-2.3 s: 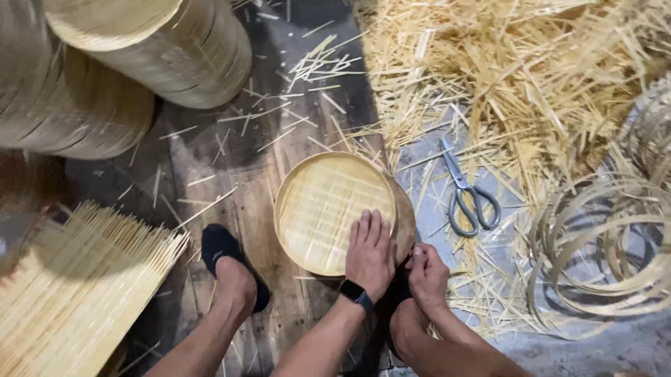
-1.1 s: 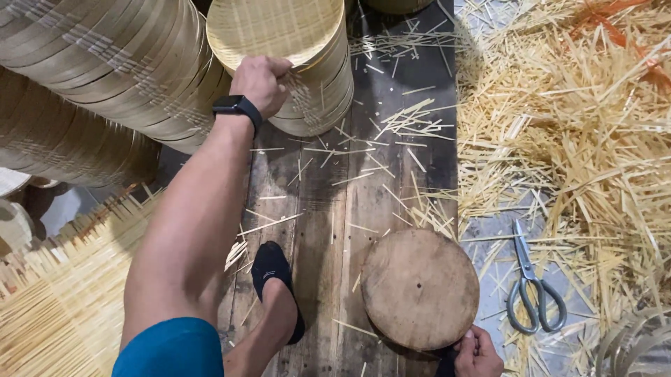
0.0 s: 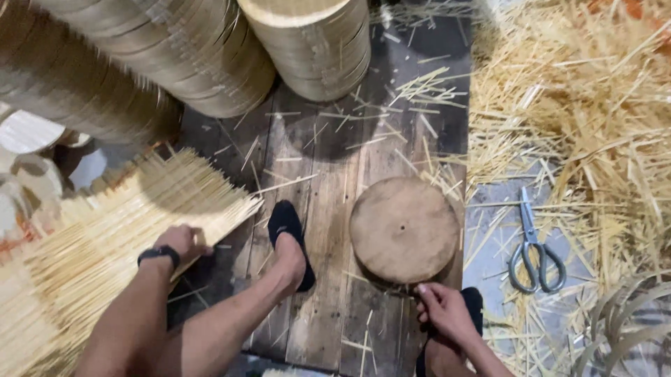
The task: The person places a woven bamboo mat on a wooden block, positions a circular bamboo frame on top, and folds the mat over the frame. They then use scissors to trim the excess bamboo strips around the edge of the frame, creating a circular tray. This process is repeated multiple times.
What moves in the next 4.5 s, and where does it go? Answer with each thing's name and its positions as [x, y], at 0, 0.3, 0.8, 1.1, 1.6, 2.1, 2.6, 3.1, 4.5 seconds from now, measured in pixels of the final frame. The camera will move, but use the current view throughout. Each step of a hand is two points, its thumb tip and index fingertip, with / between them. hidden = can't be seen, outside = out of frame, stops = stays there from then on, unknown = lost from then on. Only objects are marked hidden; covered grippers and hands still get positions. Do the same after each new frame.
square woven bamboo mat: [136, 230] [117, 264] [130, 264] [133, 253] [298, 234] [428, 235] [428, 226] [436, 221] [424, 222]
left hand: [209, 254]/[198, 244] [182, 224]/[181, 226] [194, 275]/[180, 260] [194, 277]/[181, 264] [298, 266]/[308, 250] [396, 261]/[376, 233] [387, 250]/[369, 226] [392, 248]/[373, 222] [409, 257]/[374, 221]
right hand: [422, 290]/[416, 295] [437, 289]/[432, 288] [442, 292]/[439, 290] [441, 290]/[439, 288] [480, 286]/[460, 283] [508, 281]/[503, 280] [460, 267]/[480, 251] [464, 264]/[486, 248] [454, 255]/[476, 242]

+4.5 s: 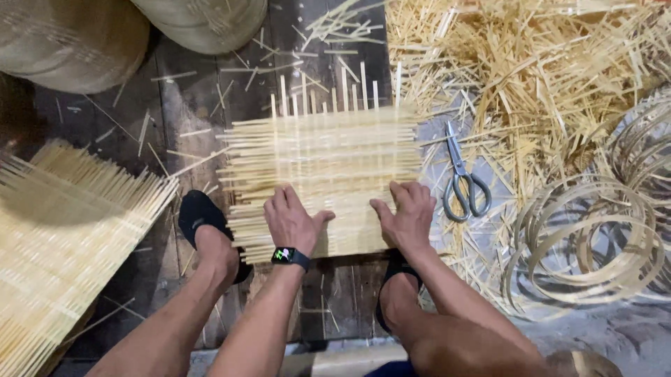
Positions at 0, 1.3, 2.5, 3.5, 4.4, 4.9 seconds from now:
square woven bamboo mat: [327, 180] [324, 181] [340, 179] [341, 178] [339, 170] [339, 170]
thin bamboo hoop: hidden hidden outside hidden [413, 179] [413, 179]
left hand: [330, 215]/[286, 186] [344, 245]/[355, 202] [352, 252]/[359, 206] [356, 246]/[361, 203] [312, 167]/[335, 176] [301, 170]/[322, 178]
right hand: [372, 201]/[391, 183] [355, 179]/[365, 136] [638, 293]/[641, 294] unknown

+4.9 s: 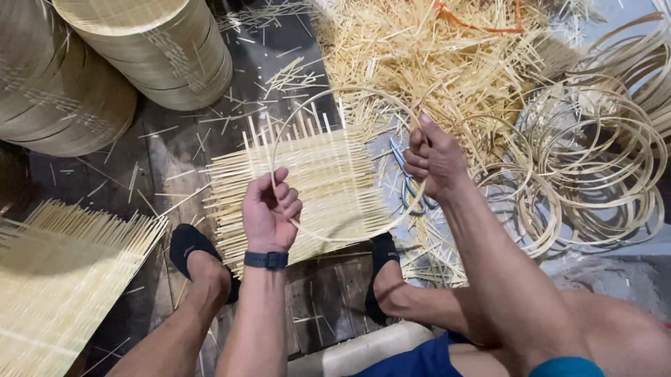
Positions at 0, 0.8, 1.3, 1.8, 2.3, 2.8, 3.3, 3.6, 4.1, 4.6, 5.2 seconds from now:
square woven bamboo mat: [299, 194] [299, 194] [299, 194] [299, 194] [299, 194] [299, 194] [309, 182] stops
thin bamboo hoop: [350, 163] [302, 184] [301, 189] [308, 196] [307, 194] [305, 205] [316, 194] stops
left hand: [265, 174]/[282, 176] [251, 197]/[246, 196] [253, 200]/[248, 200] [260, 203]/[253, 201] [259, 206]/[252, 204] [259, 200]/[249, 197] [299, 145]/[298, 142] [301, 147]/[299, 140] [296, 154]/[296, 146] [302, 152]/[300, 146] [304, 151]/[301, 148]
right hand: [423, 116]/[415, 141] [347, 174]/[352, 172] [348, 178]/[351, 173] [357, 180]/[357, 176] [356, 183]/[359, 178] [344, 188]/[352, 174] [306, 249]/[295, 209] [307, 238]/[298, 205] [304, 239]/[295, 207] [302, 245]/[295, 210] [303, 248]/[294, 210]

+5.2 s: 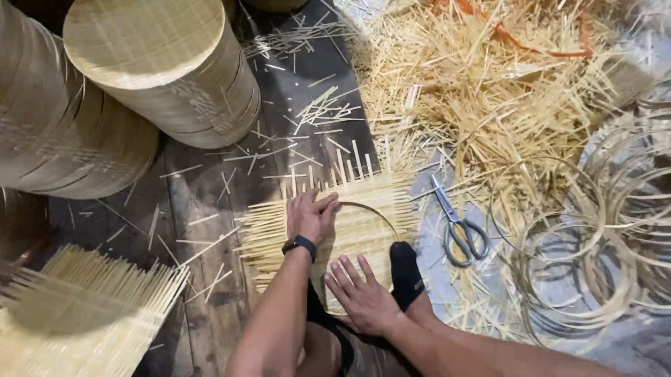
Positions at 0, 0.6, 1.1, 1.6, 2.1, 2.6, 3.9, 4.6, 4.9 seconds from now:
square woven bamboo mat: [341, 241] [341, 249] [344, 250] [344, 256] [342, 250] [346, 244] [347, 253] [345, 256] [344, 244]
left hand: [338, 207]/[334, 201] [336, 204]/[333, 198] [336, 206]/[336, 202] [337, 207]/[332, 208] [334, 202]/[335, 198] [339, 190]/[334, 199] [355, 189]/[341, 200] [334, 185]/[328, 189] [301, 217]/[302, 224]
right hand: [339, 318]/[328, 276] [365, 302]/[362, 294] [356, 318]/[370, 320] [336, 319]/[332, 286] [350, 237]/[352, 226] [354, 200]/[356, 204] [367, 198]/[371, 205] [363, 196]/[366, 193] [308, 209]/[319, 205]

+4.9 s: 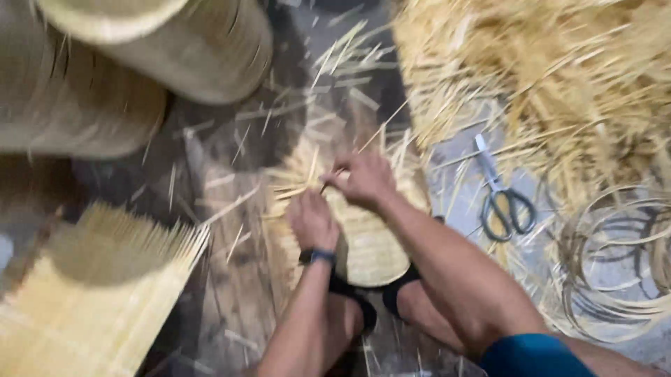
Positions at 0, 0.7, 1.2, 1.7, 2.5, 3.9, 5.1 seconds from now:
square woven bamboo mat: [362, 225] [365, 222] [372, 211] [354, 222] [377, 224] [381, 237] [375, 243]
thin bamboo hoop: [366, 232] [366, 222] [393, 216] [361, 224] [376, 227] [382, 235] [377, 243]
round wooden block: hidden hidden [399, 215] [361, 226] [378, 224] [384, 235] [378, 244]
gray-handled scissors: [499, 194] [499, 194] [499, 194] [478, 201] [460, 212] [446, 204] [444, 209]
left hand: [316, 193]/[317, 199] [315, 188]/[308, 193] [384, 264]/[387, 257] [389, 233]/[355, 196] [414, 236]/[356, 205] [395, 268]/[388, 204] [405, 271]/[397, 226]
right hand: [322, 187]/[336, 181] [384, 170]/[392, 154] [558, 264]/[559, 263] [480, 232]/[494, 215] [466, 229]/[476, 205] [461, 215]/[467, 199] [458, 212]/[452, 200]

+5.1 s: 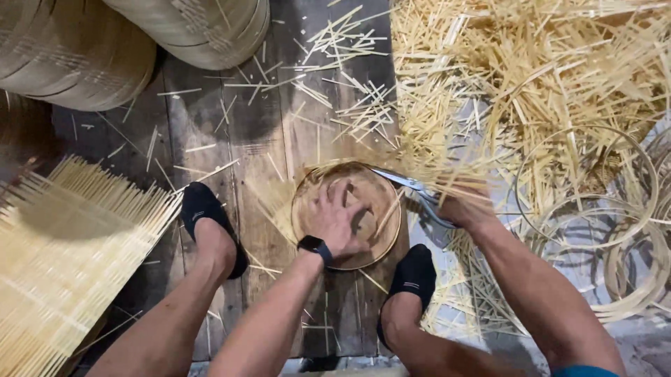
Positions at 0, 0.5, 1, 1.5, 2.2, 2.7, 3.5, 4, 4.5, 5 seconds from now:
square woven bamboo mat: [344, 215] [339, 209] [343, 208] [347, 210] [348, 218] [345, 219] [358, 232] [357, 232] [358, 225] [355, 209]
thin bamboo hoop: [346, 215] [339, 211] [343, 211] [346, 212] [348, 218] [345, 219] [358, 229] [357, 229] [358, 225] [355, 209]
round wooden block: [347, 216] [340, 213] [343, 212] [346, 213] [348, 220] [345, 221] [357, 235] [358, 235] [357, 229] [354, 210]
gray-handled scissors: [421, 192] [412, 184] [407, 180] [415, 187] [404, 184] [419, 184] [446, 184] stops
left hand: [369, 246]/[369, 201] [374, 227]/[340, 182] [361, 232]/[349, 179] [359, 235]/[354, 180] [366, 235]/[372, 203] [347, 236]/[372, 215] [358, 172]/[349, 175] [352, 170]/[346, 168] [308, 205]/[302, 206] [318, 239]/[320, 232]
right hand: [435, 197]/[432, 184] [418, 201]/[428, 185] [418, 195]/[422, 189] [427, 196]/[433, 182] [437, 199]/[440, 196] [428, 193]/[441, 194] [412, 211]/[419, 201] [422, 199]/[426, 204] [409, 229]/[412, 230] [396, 236]/[395, 245]

